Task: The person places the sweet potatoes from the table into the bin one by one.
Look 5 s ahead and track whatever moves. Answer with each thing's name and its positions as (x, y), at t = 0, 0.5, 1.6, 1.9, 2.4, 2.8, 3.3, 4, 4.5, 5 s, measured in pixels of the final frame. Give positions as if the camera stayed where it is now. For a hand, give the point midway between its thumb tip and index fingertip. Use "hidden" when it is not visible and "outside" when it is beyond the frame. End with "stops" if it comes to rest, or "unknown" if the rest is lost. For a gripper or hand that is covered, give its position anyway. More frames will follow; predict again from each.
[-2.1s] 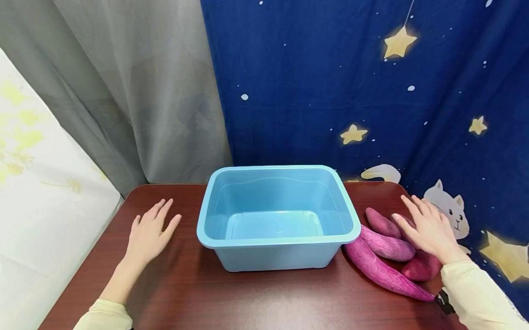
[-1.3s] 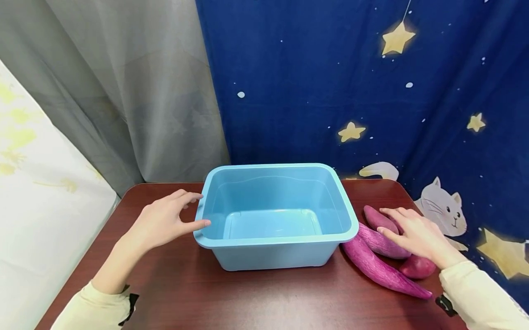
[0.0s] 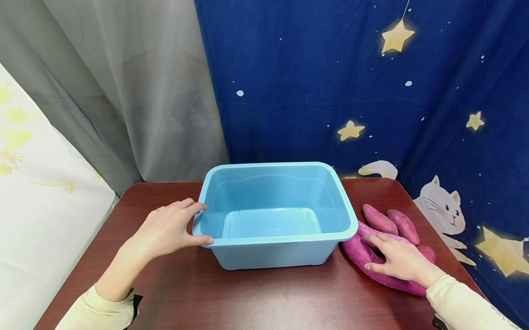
large curved dark purple sweet potato: (379, 270) (378, 269) (375, 267) (376, 265) (384, 260) (395, 249) (410, 227) (415, 197) (409, 180) (394, 169)
right hand: (360, 252) (359, 255) (357, 255) (358, 255) (366, 251) (382, 242) (399, 222) (407, 193) (401, 179) (387, 168)

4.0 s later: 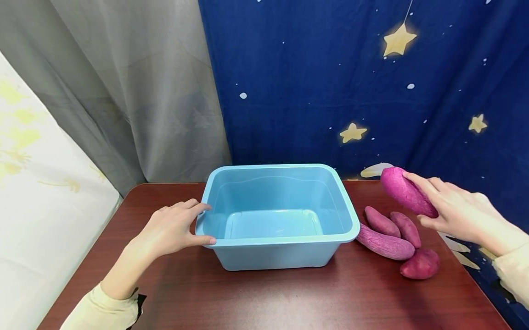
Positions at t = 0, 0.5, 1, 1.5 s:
large curved dark purple sweet potato: (417, 199) (411, 181) (396, 170) (380, 161)
right hand: (409, 195) (403, 181) (389, 170) (373, 161)

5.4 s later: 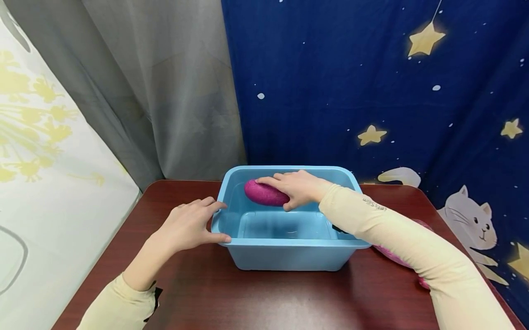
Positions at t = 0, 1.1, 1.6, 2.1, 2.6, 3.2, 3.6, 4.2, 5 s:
large curved dark purple sweet potato: (277, 193) (276, 209) (278, 216) (281, 224) (283, 230) (289, 230) stops
right hand: (265, 196) (266, 213) (269, 219) (272, 226) (271, 228) (274, 221) (275, 212) (285, 193) (313, 185)

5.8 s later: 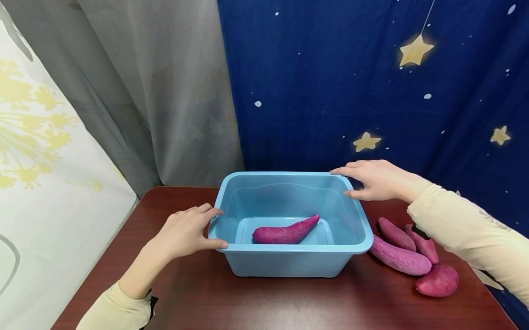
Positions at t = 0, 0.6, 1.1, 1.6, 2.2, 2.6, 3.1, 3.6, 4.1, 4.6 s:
right hand: (335, 185) (357, 186) (372, 197) (377, 216) (376, 237) (375, 247) (376, 252) stops

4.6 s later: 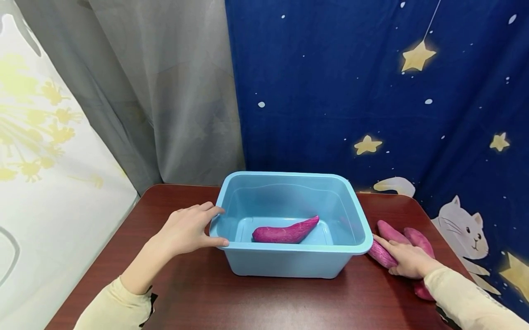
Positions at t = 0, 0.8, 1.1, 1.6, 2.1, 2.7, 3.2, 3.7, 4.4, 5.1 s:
long light purple streaked sweet potato: (395, 260) (391, 244) (393, 228) (401, 204) (401, 186) (398, 170) (386, 160) (371, 154) (351, 150) (333, 152)
right hand: (375, 254) (385, 242) (392, 231) (402, 211) (406, 195) (404, 178) (394, 168) (378, 162) (360, 158) (341, 157)

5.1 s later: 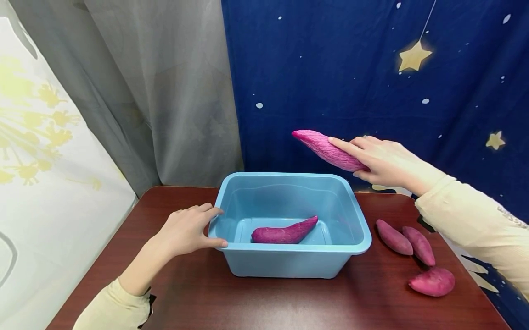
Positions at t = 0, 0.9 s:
long light purple streaked sweet potato: (331, 151) (308, 159)
right hand: (339, 157) (316, 164)

